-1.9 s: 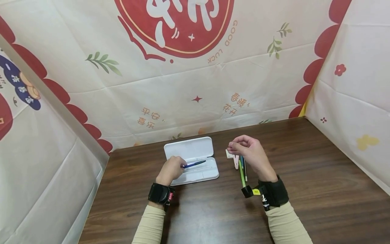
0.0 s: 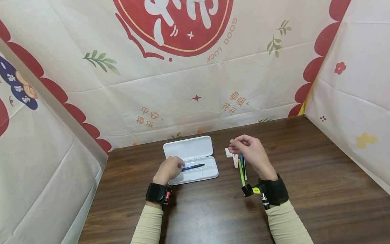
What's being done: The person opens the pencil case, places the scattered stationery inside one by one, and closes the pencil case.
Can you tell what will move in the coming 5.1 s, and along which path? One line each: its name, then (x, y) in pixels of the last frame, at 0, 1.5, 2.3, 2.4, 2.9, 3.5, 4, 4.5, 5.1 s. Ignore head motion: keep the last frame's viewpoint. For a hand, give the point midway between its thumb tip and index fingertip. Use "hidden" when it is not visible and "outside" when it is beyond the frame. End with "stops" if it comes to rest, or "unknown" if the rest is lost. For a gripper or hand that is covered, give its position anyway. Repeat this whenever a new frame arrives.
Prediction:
lime green highlighter: (241, 173) (241, 173) (241, 173) (241, 173) (241, 173) (239, 176) (241, 176) (241, 173) (235, 168)
left hand: (189, 167) (182, 162) stops
right hand: (238, 142) (249, 150) (249, 164) (249, 167) (246, 170) (246, 172) (246, 170) (245, 167) (241, 163)

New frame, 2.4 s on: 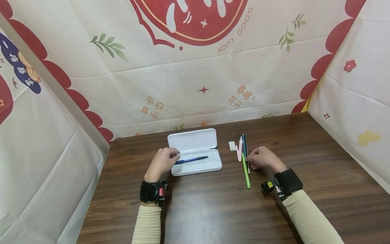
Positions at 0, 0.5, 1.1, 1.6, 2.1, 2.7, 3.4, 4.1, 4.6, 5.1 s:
lime green highlighter: (246, 170) (246, 170) (244, 170) (247, 170) (246, 167) (241, 162) (232, 157) (232, 153) stops
left hand: (187, 156) (187, 156) (186, 156) (187, 156) (188, 156) (189, 157) (190, 158) (192, 159) (196, 159) (198, 160)
right hand: (254, 161) (251, 165) (251, 166) (251, 165) (250, 162) (246, 158) (239, 151) (239, 149) stops

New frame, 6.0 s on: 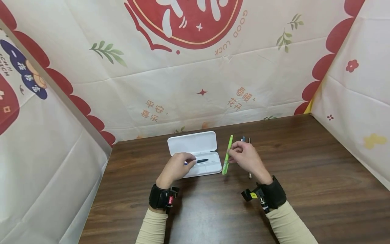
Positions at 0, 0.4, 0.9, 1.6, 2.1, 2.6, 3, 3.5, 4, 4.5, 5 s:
lime green highlighter: (228, 155) (227, 154) (225, 155) (224, 156) (222, 156) (218, 156) (217, 156) (216, 155) (215, 154) (212, 154) (208, 152)
left hand: (202, 162) (204, 161) (206, 162) (210, 163) (212, 162) (214, 160) (215, 160) (216, 160) (218, 160) (216, 159) (213, 158)
right hand: (235, 151) (234, 151) (234, 152) (232, 153) (230, 153) (225, 155) (224, 155) (223, 154) (224, 152) (223, 152) (226, 151)

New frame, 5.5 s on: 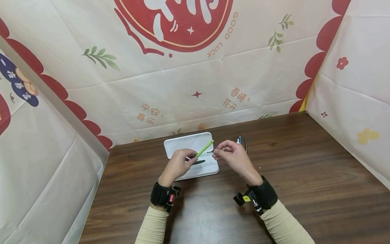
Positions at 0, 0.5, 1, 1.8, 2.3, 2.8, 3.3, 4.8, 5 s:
lime green highlighter: (200, 153) (197, 154) (194, 155) (193, 157) (192, 158) stops
left hand: (205, 158) (201, 158) (197, 159) (195, 161) (195, 162) stops

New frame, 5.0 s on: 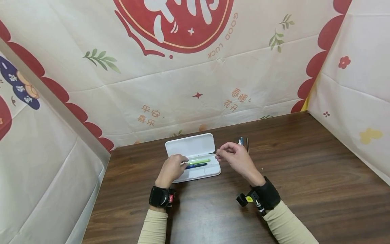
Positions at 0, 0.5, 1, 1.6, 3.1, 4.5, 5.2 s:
dark pencil with eraser tip: (247, 146) (247, 146) (247, 146) (247, 146) (247, 146) (242, 160) (243, 160)
right hand: (224, 152) (224, 153) (226, 154) (231, 155) (248, 156) (254, 160) (254, 160)

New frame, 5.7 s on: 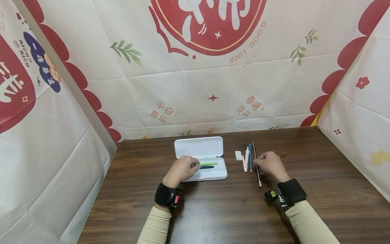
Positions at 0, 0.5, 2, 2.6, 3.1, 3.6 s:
dark pencil with eraser tip: (257, 163) (255, 162) (245, 158) (243, 158) stops
right hand: (262, 164) (261, 161) (252, 159) (250, 158) stops

